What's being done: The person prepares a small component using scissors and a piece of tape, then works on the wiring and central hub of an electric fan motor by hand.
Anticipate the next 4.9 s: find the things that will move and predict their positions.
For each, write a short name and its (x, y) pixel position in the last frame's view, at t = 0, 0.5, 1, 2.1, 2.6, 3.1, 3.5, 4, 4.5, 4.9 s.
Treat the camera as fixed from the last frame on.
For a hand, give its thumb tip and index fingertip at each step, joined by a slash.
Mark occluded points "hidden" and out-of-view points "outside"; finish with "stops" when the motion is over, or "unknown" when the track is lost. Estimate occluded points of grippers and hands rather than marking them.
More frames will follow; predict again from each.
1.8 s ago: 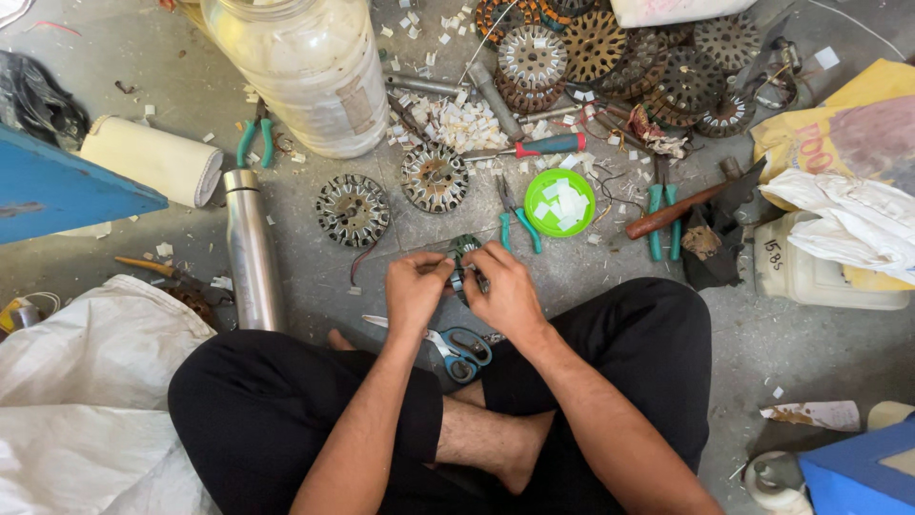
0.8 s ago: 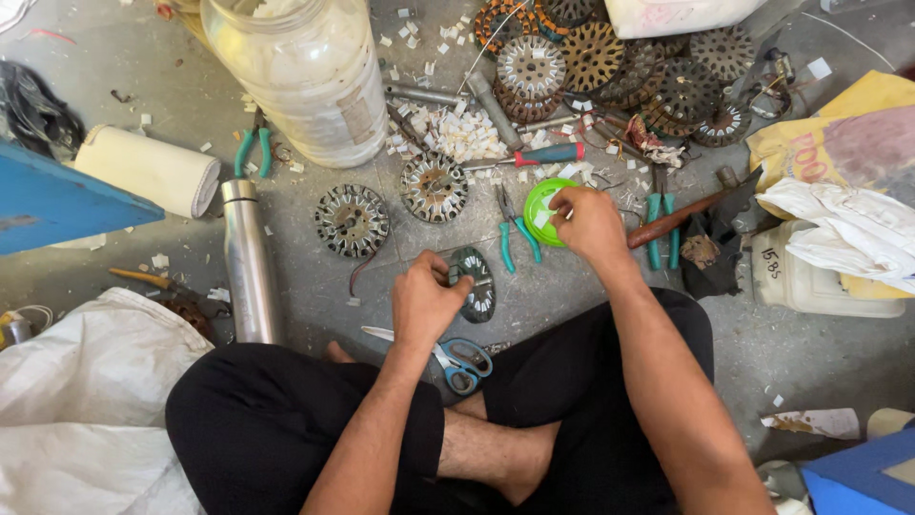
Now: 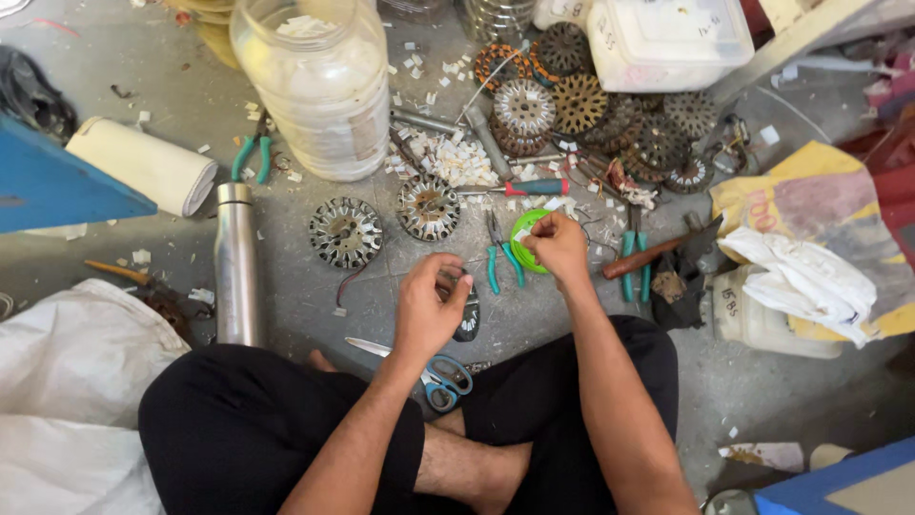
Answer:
blue-handled scissors: (423, 370) (423, 370) (423, 370) (448, 354) (465, 357) (466, 357) (469, 357) (469, 355) (469, 353) (483, 335)
small white insulation paper piece: (525, 236) (458, 278) (470, 278) (356, 289) (375, 282) (373, 278) (372, 280) (367, 284) (365, 285) (376, 291)
left hand: (468, 277)/(459, 262) (457, 278)/(453, 269) (466, 280)/(457, 280) (359, 298)/(355, 275) (375, 289)/(367, 273) (373, 284)/(368, 268) (373, 286)/(369, 269) (368, 289)/(365, 272) (366, 290)/(363, 273) (377, 290)/(372, 268)
right hand: (524, 241)/(532, 233) (474, 283)/(471, 268) (471, 282)/(476, 276) (435, 410)/(442, 385) (467, 423)/(448, 399) (457, 422)/(447, 397) (458, 423)/(450, 399) (462, 423)/(454, 401) (460, 424)/(456, 403) (476, 407)/(456, 384)

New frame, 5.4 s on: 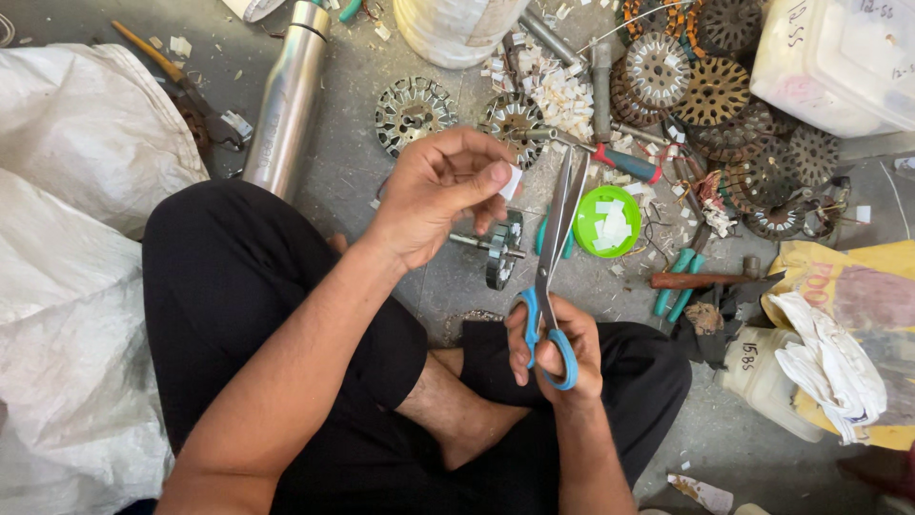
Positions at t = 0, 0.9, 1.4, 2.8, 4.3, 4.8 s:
blue-handled scissors: (543, 282) (517, 294) (518, 292) (520, 292) (442, 292) (442, 292)
small white insulation paper piece: (510, 182) (506, 178) (506, 178) (503, 178) (569, 248) (565, 248)
left hand: (504, 171)/(512, 161) (502, 178)/(506, 161) (504, 177)/(506, 160) (499, 177)/(501, 157) (574, 255)/(579, 234) (559, 248)/(560, 240)
right hand: (551, 352)/(514, 316) (520, 357)/(499, 329) (516, 355)/(500, 329) (506, 348)/(503, 328) (573, 256)/(571, 249) (587, 267)/(582, 254)

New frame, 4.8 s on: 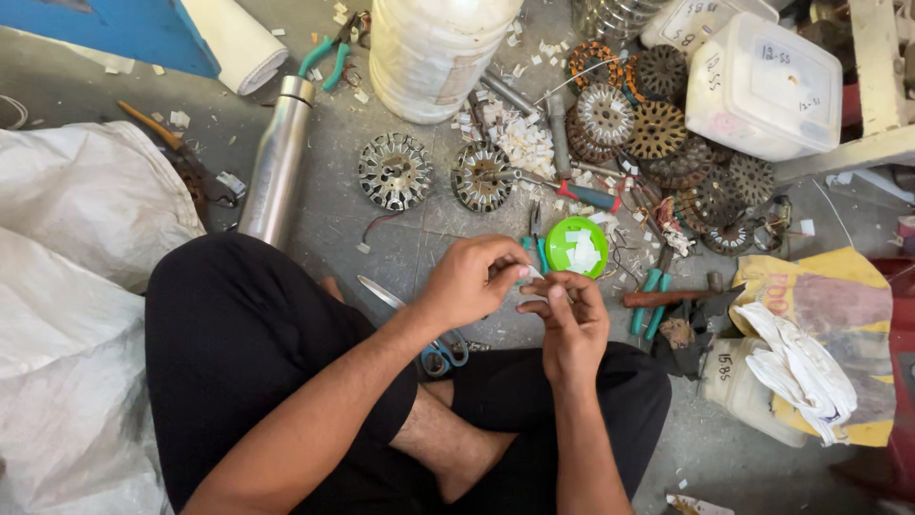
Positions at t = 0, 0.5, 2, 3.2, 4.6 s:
small white insulation paper piece: (532, 273) (543, 294) (535, 288) (543, 289) hidden
left hand: (525, 273)/(525, 266) (538, 290)/(537, 277) (530, 279)/(530, 273) (535, 292)/(535, 287) (489, 258)/(478, 260)
right hand: (555, 288)/(550, 278) (538, 296)/(545, 282) (542, 294)/(553, 281) (546, 297)/(548, 293) (498, 282)/(500, 271)

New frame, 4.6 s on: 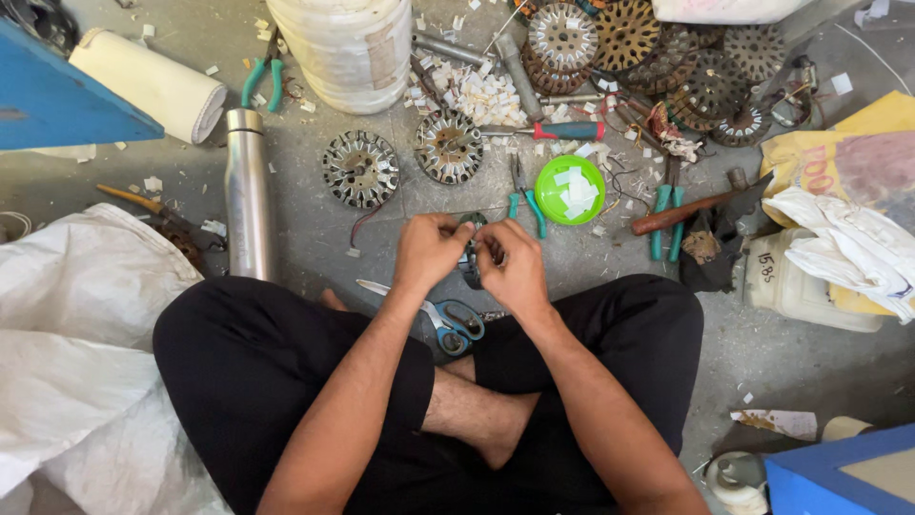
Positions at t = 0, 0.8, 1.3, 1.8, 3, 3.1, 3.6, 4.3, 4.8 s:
dark fan motor stator with white slot liners: (470, 250) (471, 250) (477, 245) (487, 250) (510, 236) (503, 237) (441, 210) (418, 179) (418, 179)
slotted fan motor stator with brownish center: (449, 147) (449, 147) (449, 147) (449, 147) (449, 147) (449, 147) (449, 147) (446, 139) (469, 140)
left hand: (469, 225)/(461, 230) (453, 243)/(459, 226) (461, 248)/(465, 226) (475, 251)/(483, 224) (487, 242)/(476, 236) (486, 234)/(474, 234) (422, 192)/(407, 172) (394, 168)/(332, 119) (413, 154)/(387, 153)
right hand: (482, 248)/(480, 237) (479, 247)/(481, 242) (472, 277)/(489, 228) (503, 276)/(503, 238) (530, 243)/(531, 224) (527, 242)/(527, 225) (436, 228)/(449, 196) (457, 154)/(470, 118) (481, 128)/(483, 119)

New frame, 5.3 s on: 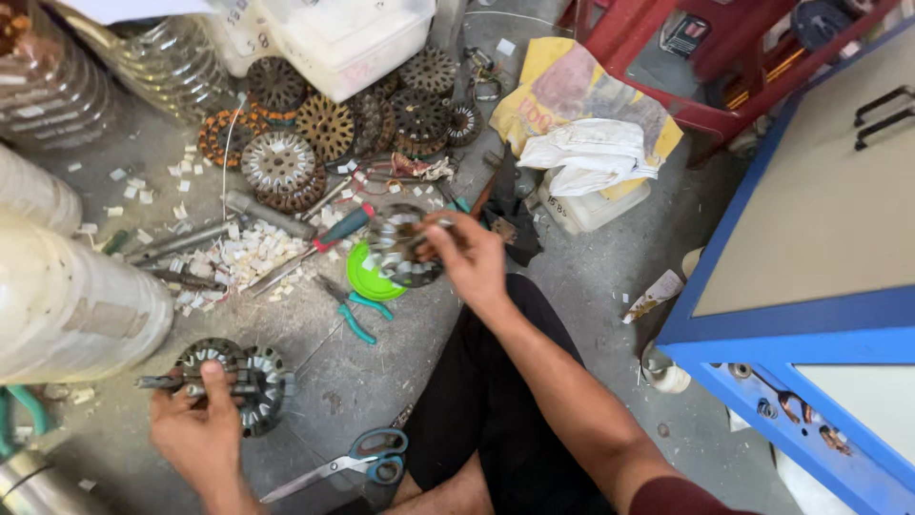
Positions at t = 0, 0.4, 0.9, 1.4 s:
dark fan motor stator with white slot liners: (262, 389) (433, 313) (549, 218) (548, 218)
silver slotted fan motor stator: (210, 378) (395, 274) (508, 191) (520, 178)
slotted fan motor stator with brownish center: (406, 245) (594, 234) (572, 244) (581, 232)
left hand: (219, 363)/(222, 372) (410, 268)/(399, 284) (544, 184)/(521, 197) (352, 285)/(333, 269)
right hand: (437, 231)/(431, 221) (586, 218)/(604, 218) (572, 220)/(592, 222) (450, 262)/(451, 212)

